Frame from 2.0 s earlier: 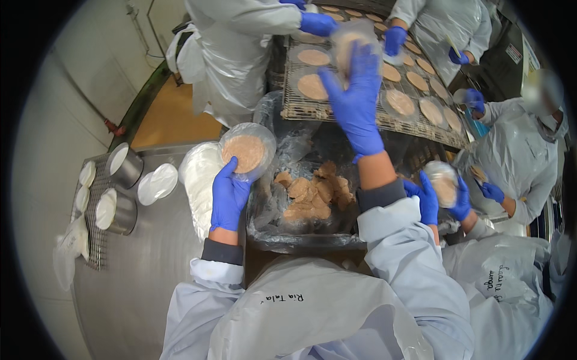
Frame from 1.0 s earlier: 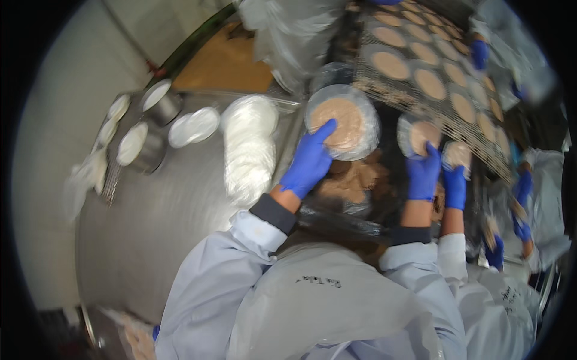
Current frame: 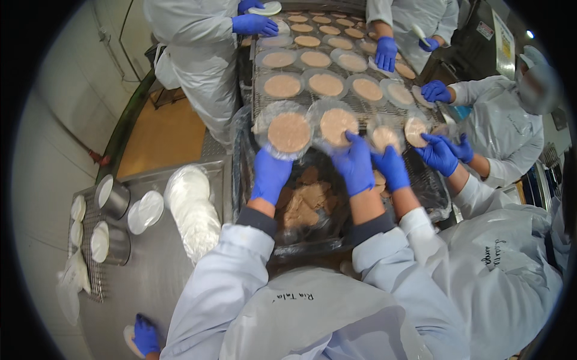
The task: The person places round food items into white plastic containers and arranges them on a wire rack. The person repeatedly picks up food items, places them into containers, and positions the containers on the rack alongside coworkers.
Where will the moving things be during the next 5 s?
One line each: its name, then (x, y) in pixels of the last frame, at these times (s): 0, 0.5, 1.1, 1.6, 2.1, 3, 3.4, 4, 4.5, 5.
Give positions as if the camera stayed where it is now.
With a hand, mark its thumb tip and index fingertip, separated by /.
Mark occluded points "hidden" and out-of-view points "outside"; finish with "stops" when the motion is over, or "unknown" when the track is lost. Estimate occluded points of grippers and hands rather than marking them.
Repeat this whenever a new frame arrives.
round patty on clear liner: (338, 126) (362, 75) (338, 120) hidden hidden hidden hidden hidden hidden hidden
round patty stack with clear liners: (288, 131) (237, 167) (286, 132) (256, 168) (142, 331) (142, 331) hidden hidden hidden hidden
round patty stack with clear liners: hidden hidden (274, 96) (274, 96) (274, 96) (234, 180) (287, 124) (207, 178) (257, 148) (193, 216)
round patty on clear liner: hidden hidden hidden hidden (324, 78) (324, 78) (340, 136) (284, 81) (287, 114) hidden
round patty on clear liner: hidden hidden hidden hidden hidden hidden (327, 92) (327, 92) (327, 92) (322, 153)
left hand: (287, 145)/(286, 133) (226, 164)/(235, 155) (276, 134)/(286, 127) (236, 168)/(248, 158) (176, 256)/(168, 248) (223, 177)/(236, 168) (269, 126)/(282, 120) (205, 180)/(213, 167) (256, 131)/(270, 128) (193, 217)/(207, 207)
right hand: (345, 132)/(336, 125) (367, 96)/(361, 88) (357, 129)/(344, 122) (265, 159)/(267, 145) (343, 123)/(324, 126) (325, 137)/(314, 129) (360, 138)/(339, 128) (275, 116)/(295, 87) (328, 140)/(314, 139) (350, 147)/(345, 140)

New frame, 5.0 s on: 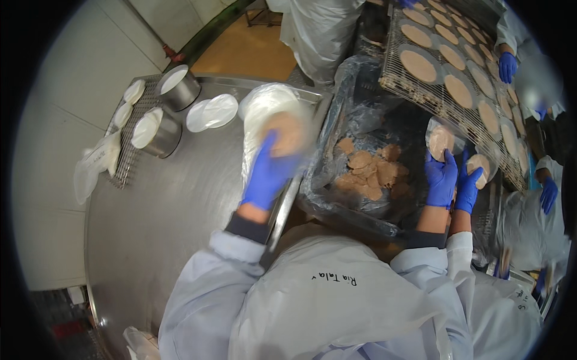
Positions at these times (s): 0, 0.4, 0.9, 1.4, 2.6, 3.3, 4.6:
round patty stack with clear liners: (284, 133) (131, 245) (131, 245) (131, 245) (131, 245) hidden hidden
round patty on clear liner: (440, 141) (376, 115) (474, 127) (521, 110) hidden hidden hidden
round patty stack with clear liners: (418, 65) (418, 65) (422, 102) (374, 92) (307, 134) (138, 244) (138, 244)
round patty stack with clear liners: hidden hidden hidden hidden (417, 76) (412, 101) (404, 112)
left hand: (273, 135)/(290, 132) (267, 177)/(267, 170) (407, 116)/(405, 100) (349, 92)/(352, 87) (295, 131)/(305, 123) (400, 98)/(408, 98) (392, 113)/(390, 101)
right hand: (446, 149)/(444, 139) (393, 121)/(385, 115) (459, 135)/(453, 125) (496, 116)/(491, 106) (361, 116)/(354, 109) (453, 132)/(440, 121) (450, 151)/(426, 128)

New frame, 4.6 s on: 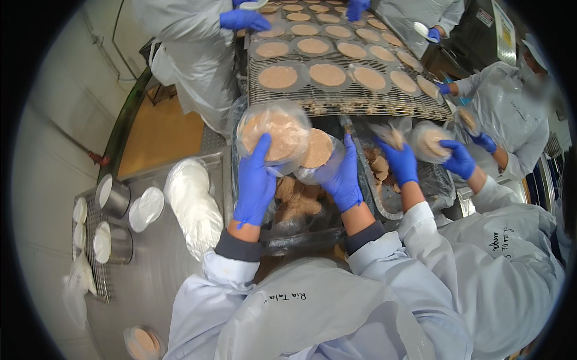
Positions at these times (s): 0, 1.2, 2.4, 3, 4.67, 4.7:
round patty stack with clear liners: (275, 135) (280, 138) (150, 311) stops
round patty stack with clear liners: hidden hidden (284, 117) (291, 164) (131, 282) (131, 282)
round patty stack with clear liners: hidden hidden hidden hidden (312, 115) (306, 125)
left hand: (271, 139)/(270, 129) (270, 149)/(277, 140) (266, 138)/(267, 127) (207, 234)/(208, 229) (245, 156)/(248, 151) (259, 148)/(264, 142)
right hand: (349, 136)/(316, 130) (325, 141)/(316, 135) (335, 137)/(330, 128) (295, 162)/(288, 157) (349, 117)/(334, 115) (346, 122)/(332, 119)

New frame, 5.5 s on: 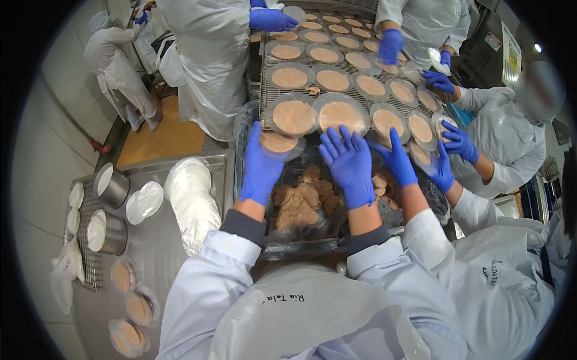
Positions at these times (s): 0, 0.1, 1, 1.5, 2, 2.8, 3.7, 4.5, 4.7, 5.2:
round patty stack with clear liners: (279, 141) (294, 122) (254, 165) (304, 127) (150, 289) (153, 293) (153, 293) (153, 293) hidden hidden
round patty on clear liner: (341, 118) (344, 138) (300, 101) hidden hidden hidden hidden hidden hidden hidden
round patty stack with clear liners: hidden hidden (342, 110) (309, 130) (277, 150) (303, 164) (348, 119) (161, 235) (123, 296) (137, 308)
round patty stack with clear liners: hidden hidden hidden hidden hidden hidden (290, 95) (290, 95) (290, 95) (306, 153)
left hand: (256, 124)/(275, 119) (274, 119)/(287, 115) (236, 152)/(252, 148) (295, 131)/(296, 125) (164, 284)/(149, 277) (279, 174)/(285, 157) (294, 147)/(287, 133) (162, 238)/(169, 225) (133, 271)/(131, 263) (291, 148)/(303, 144)
right hand: (356, 134)/(339, 127) (360, 138)/(342, 130) (347, 123)/(323, 124) (355, 128)/(344, 126) (300, 147)/(287, 136) (337, 156)/(315, 153) (366, 130)/(356, 126) (284, 130)/(275, 130) (332, 115)/(326, 119) (355, 148)/(348, 143)

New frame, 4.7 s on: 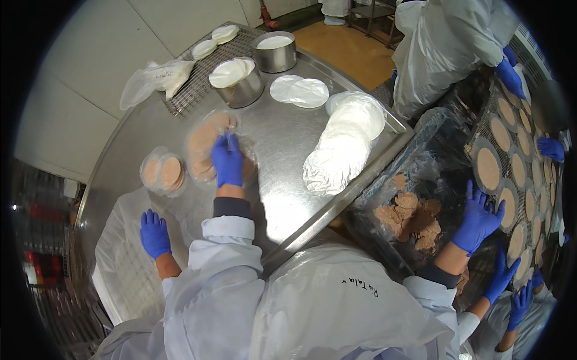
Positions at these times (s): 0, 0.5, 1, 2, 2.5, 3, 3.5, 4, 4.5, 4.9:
round patty stack with clear liners: (207, 144) (211, 164) (211, 164) hidden hidden hidden hidden hidden hidden hidden
round patty stack with clear liners: (488, 168) (465, 202) (442, 173) (427, 163) (487, 173) (258, 163) (210, 183) hidden hidden hidden
round patty stack with clear liners: hidden hidden hidden (519, 200) (504, 213) (468, 204) (481, 216) (481, 208) (448, 197) (517, 228)
clear round plastic liner: hidden hidden hidden hidden hidden hidden hidden hidden (312, 168) (333, 175)
left hand: (237, 132)/(241, 124) (462, 186)/(468, 191) (441, 150)/(450, 160) (412, 140)/(424, 149) (479, 164)/(482, 163) (287, 167)/(292, 159) (336, 153)/(337, 147) (467, 192)/(468, 184) (293, 165)/(298, 159) (448, 172)/(450, 162)
right hand: (503, 197)/(491, 191) (491, 236)/(488, 226) (498, 221)/(493, 204) (474, 178)/(476, 173) (507, 232)/(503, 215) (470, 212)/(469, 203) (489, 226)/(484, 211) (480, 232)/(477, 215) (450, 204)/(445, 193) (503, 228)/(499, 212)

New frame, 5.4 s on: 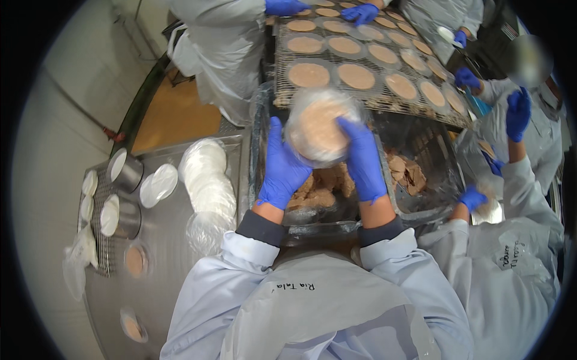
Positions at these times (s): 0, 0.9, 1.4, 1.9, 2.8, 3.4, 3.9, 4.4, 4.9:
round patty stack with clear liners: (323, 126) (146, 300) (146, 300) hidden hidden hidden hidden hidden hidden
clear round plastic liner: (208, 232) (186, 228) (191, 213) (186, 229) (186, 229) hidden hidden hidden hidden
round patty stack with clear liners: (308, 75) (305, 111) (334, 158) (349, 149) (298, 151) (162, 231) (140, 304) hidden hidden
round patty on clear liner: hidden hidden hidden (351, 62) (351, 62) (357, 133) (345, 132) (377, 102) hidden
round patty stack with clear liners: hidden hidden hidden hidden (305, 62) (305, 62) (305, 62) (310, 118) (304, 140)
left hand: (276, 124)/(305, 118) (198, 239)/(200, 222) (178, 193)/(180, 183) (304, 109)/(311, 108) (271, 129)/(301, 128) (160, 230)/(165, 218) (183, 197)/(187, 193) (280, 113)/(308, 107) (286, 136)/(299, 133)
right hand: (343, 122)/(339, 112) (347, 99)/(336, 95) (366, 137)/(359, 135) (371, 110)/(360, 111) (355, 115)/(348, 117) (368, 136)/(363, 130) (364, 129)/(355, 124) (395, 107)/(386, 99) (359, 106)/(353, 102)

